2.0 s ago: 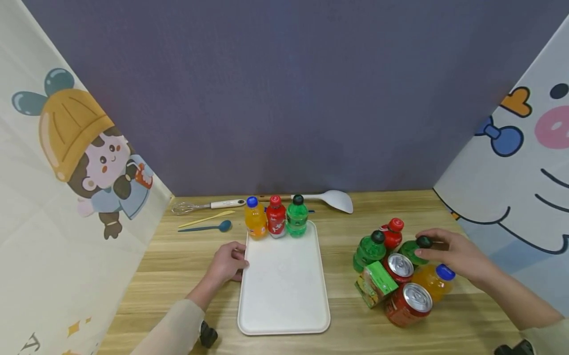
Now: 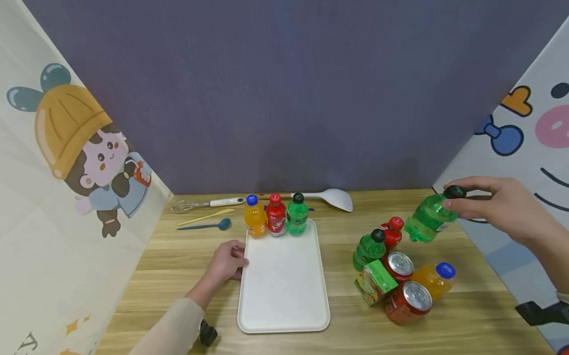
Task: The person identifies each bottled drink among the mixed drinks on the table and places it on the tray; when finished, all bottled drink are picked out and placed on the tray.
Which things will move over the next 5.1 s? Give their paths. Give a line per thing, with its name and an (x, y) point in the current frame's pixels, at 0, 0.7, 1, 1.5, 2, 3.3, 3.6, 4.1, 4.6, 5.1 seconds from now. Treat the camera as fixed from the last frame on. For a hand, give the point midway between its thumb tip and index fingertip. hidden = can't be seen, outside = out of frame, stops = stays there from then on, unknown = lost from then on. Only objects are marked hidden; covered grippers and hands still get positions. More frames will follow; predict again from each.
green soda bottle with black cap: (433, 216) (390, 196) (357, 199) (305, 213) (274, 230) (254, 240) stops
right hand: (449, 195) (407, 170) (367, 174) (306, 194) (269, 214) (247, 226) (250, 228) (280, 216) (353, 208) (414, 215)

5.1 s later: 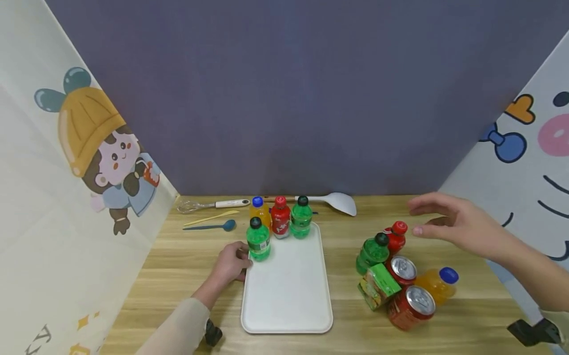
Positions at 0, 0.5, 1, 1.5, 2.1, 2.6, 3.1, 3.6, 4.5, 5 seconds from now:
orange drink bottle with blue cap: (437, 284) (437, 284) (437, 284) (437, 284) (434, 280) (432, 280) (434, 279) (442, 269) (430, 225) (375, 213)
right hand: (416, 218) (457, 245) (467, 272) (455, 280) (447, 279) (444, 279) (446, 277) (460, 258) (450, 211) (388, 201)

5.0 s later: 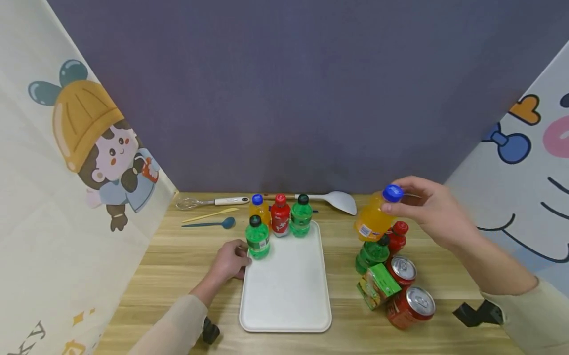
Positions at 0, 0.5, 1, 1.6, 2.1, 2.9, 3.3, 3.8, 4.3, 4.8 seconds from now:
orange drink bottle with blue cap: (378, 214) (331, 213) (304, 224) (287, 236) (282, 239) stops
right hand: (390, 201) (336, 201) (305, 212) (286, 224) (281, 227) (283, 227) (297, 209) (345, 198) (399, 209) (410, 224)

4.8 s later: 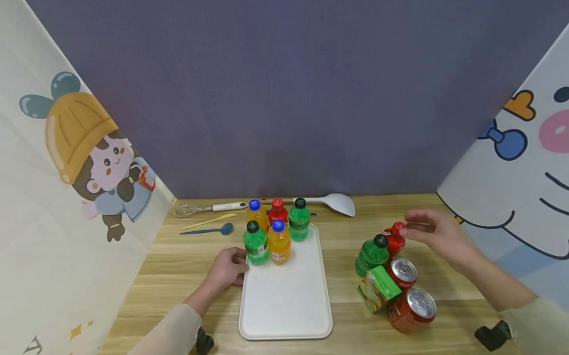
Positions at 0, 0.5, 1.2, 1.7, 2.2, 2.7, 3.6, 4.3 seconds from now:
red bottle with red cap: (395, 239) (393, 238) (394, 238) (394, 238) (395, 236) (394, 225) (347, 209) (308, 228)
right hand: (408, 225) (403, 231) (400, 234) (400, 234) (402, 231) (402, 215) (353, 198) (310, 218)

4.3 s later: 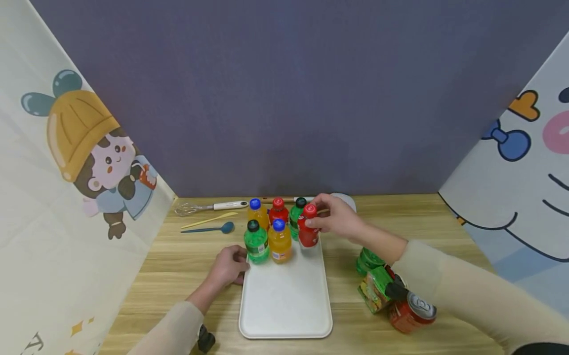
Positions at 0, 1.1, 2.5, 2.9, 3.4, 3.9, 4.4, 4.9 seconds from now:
red bottle with red cap: (309, 228) (300, 242) stops
green soda bottle with black cap: (368, 261) (368, 261) (368, 261) (368, 261) (371, 257) (371, 257) (372, 256) (367, 238)
right hand: (310, 218) (302, 233) (357, 220) (384, 235) (383, 247) (382, 249) (382, 246) (377, 227)

